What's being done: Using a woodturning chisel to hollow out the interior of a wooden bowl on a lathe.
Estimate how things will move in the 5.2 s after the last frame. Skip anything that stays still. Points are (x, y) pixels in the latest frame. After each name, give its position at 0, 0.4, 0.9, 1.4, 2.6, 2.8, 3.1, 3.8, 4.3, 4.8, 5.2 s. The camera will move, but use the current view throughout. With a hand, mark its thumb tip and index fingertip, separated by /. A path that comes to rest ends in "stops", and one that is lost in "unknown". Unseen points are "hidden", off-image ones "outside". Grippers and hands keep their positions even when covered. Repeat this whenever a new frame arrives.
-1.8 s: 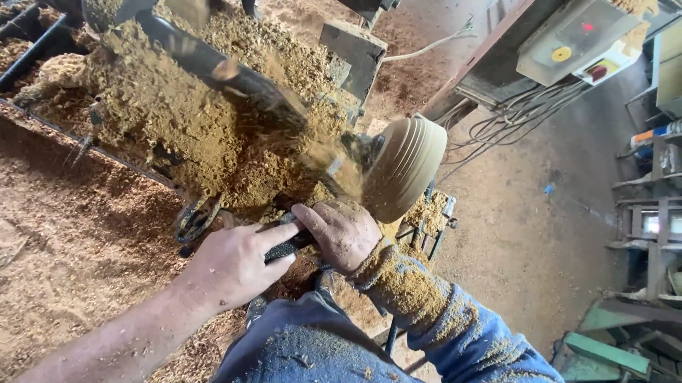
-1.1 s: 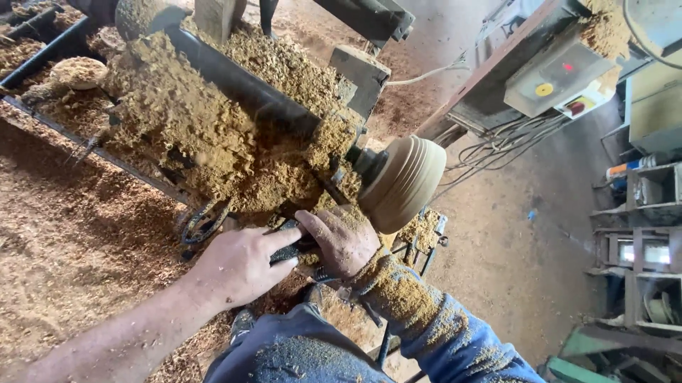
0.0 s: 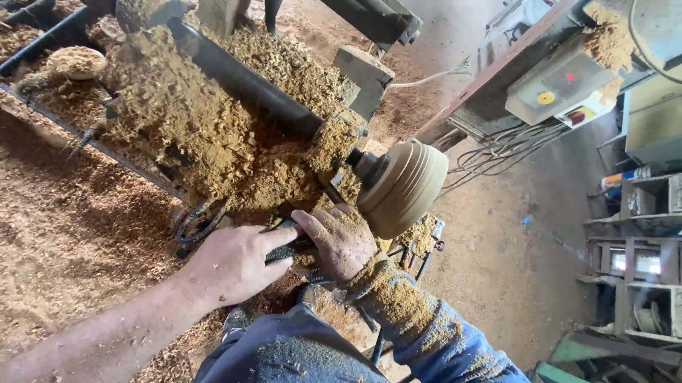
black-handled woodturning chisel: (298, 243) (301, 240) (301, 237) (301, 234) (296, 231) (298, 230) (298, 227) stops
left hand: (282, 260)/(301, 234) (284, 257)/(300, 231) (284, 249)/(299, 229) (281, 250)/(298, 223) (283, 248)/(298, 224) (282, 248)/(295, 224) (281, 242)/(297, 220) (281, 246)/(298, 220) (279, 243)/(295, 217) (280, 236)/(297, 211) (277, 236)/(295, 210)
right hand: (287, 254)/(292, 211) (288, 253)/(294, 207) (295, 242)/(296, 204) (293, 230)/(293, 202) (288, 231)/(290, 201) (291, 228)/(293, 200) (296, 225)/(296, 200) (286, 238)/(291, 201) (290, 231)/(293, 197) stops

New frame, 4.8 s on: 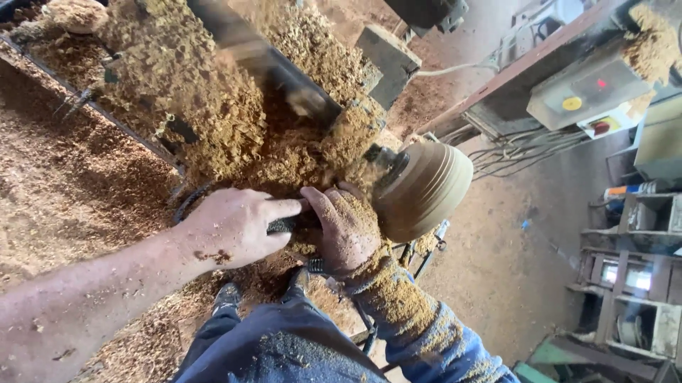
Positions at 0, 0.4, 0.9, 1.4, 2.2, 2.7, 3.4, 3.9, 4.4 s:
black-handled woodturning chisel: (304, 218) (302, 216) (299, 208) (297, 201) (298, 209) (298, 224) (303, 237) (306, 247) (315, 261)
left hand: (285, 227)/(305, 201) (283, 226)/(303, 200) (284, 214)/(289, 200) (282, 208)/(288, 196) (285, 217)/(288, 202) (288, 240)/(300, 217) (289, 252)/(299, 225) (302, 270)/(305, 237) (314, 282)/(310, 253)
right hand: (297, 226)/(301, 185) (295, 226)/(302, 182) (294, 214)/(305, 175) (296, 208)/(308, 168) (302, 211)/(307, 174) (309, 213)/(309, 189) (315, 212)/(311, 202) (301, 236)/(294, 224) (306, 267)/(294, 237)

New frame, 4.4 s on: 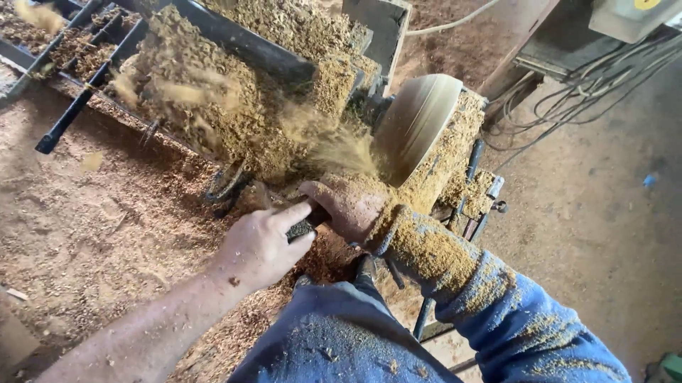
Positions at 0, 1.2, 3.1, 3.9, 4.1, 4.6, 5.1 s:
black-handled woodturning chisel: (315, 216) (335, 239) (323, 228) (313, 219) (309, 212) (300, 201) (299, 193)
left hand: (311, 232)/(309, 208) (343, 264)/(332, 232) (318, 244)/(315, 211) (303, 222)/(303, 198) (299, 223)/(296, 203) (287, 199)/(281, 188) (281, 195)/(282, 177)
right hand: (307, 222)/(298, 200) (356, 230)/(331, 187) (374, 201)/(347, 200) (343, 194)/(331, 194) (327, 199)/(326, 191) (322, 201)/(322, 188) (320, 205)/(322, 184)

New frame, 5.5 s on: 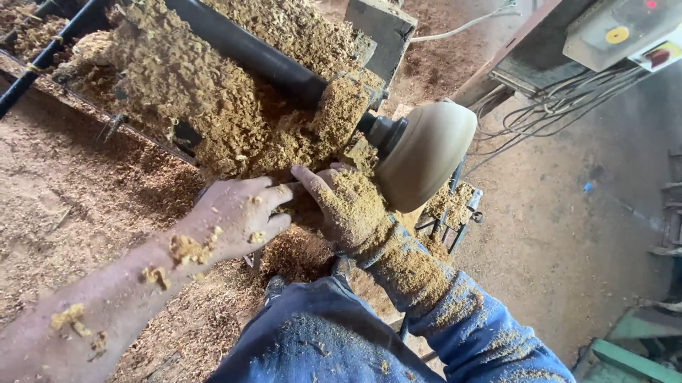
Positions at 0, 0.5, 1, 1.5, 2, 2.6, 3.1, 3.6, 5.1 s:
black-handled woodturning chisel: (299, 203) (295, 200) (293, 199) (297, 197) (298, 193) (297, 195) (296, 202) (292, 207) (316, 231)
left hand: (295, 218)/(290, 195) (295, 210)/(284, 191) (297, 207)/(281, 193) (301, 207)/(279, 192) (298, 202)/(279, 191) (298, 207)/(281, 185) (307, 212)/(285, 195) (303, 219)/(290, 201) (319, 271)/(301, 243)
right hand: (308, 217)/(309, 186) (296, 214)/(300, 176) (290, 217)/(295, 168) (296, 210)/(294, 169) (288, 203)/(285, 159) (286, 189)/(294, 163) (293, 174)/(293, 173) (277, 191)/(276, 201) (301, 215)/(297, 219)

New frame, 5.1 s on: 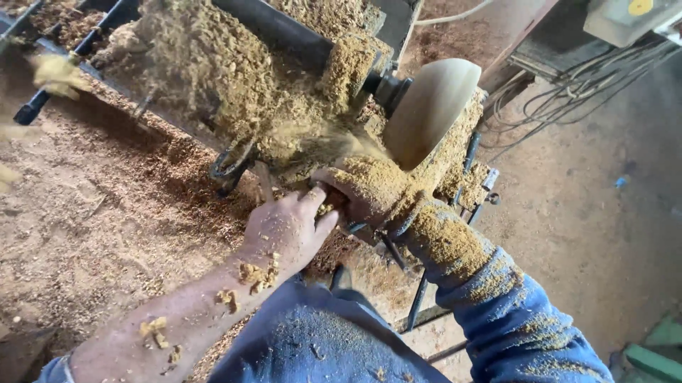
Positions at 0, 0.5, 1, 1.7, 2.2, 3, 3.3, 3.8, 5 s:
black-handled woodturning chisel: (334, 199) (337, 217) (338, 223) (374, 235) (367, 232) (352, 223) (346, 219) (337, 212) (324, 186)
left hand: (336, 217)/(320, 195) (361, 237)/(342, 219) (373, 247)/(352, 225) (388, 254)/(362, 233) (374, 249)/(352, 231) (361, 239)/(338, 224) (357, 231)/(333, 219) (346, 225)/(322, 214) (330, 197)/(308, 186)
right hand: (320, 191)/(316, 196) (321, 205)/(316, 210) (322, 212)/(315, 216) unknown

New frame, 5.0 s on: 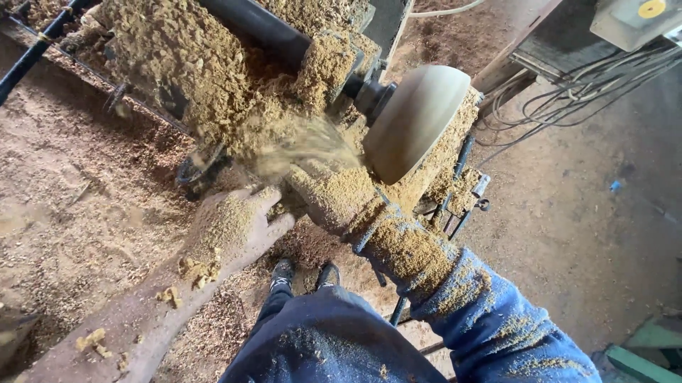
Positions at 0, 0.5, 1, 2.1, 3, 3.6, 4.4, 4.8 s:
black-handled woodturning chisel: (291, 199) (294, 194) (288, 189) (287, 172) (285, 172) (286, 189) (304, 211) (305, 225)
left hand: (295, 214)/(275, 197) (300, 193)/(283, 184) (288, 191)/(283, 186) (272, 168)/(259, 156) (289, 172)/(271, 156) (302, 196)/(278, 180) (316, 225)/(297, 209) (327, 242)/(301, 228)

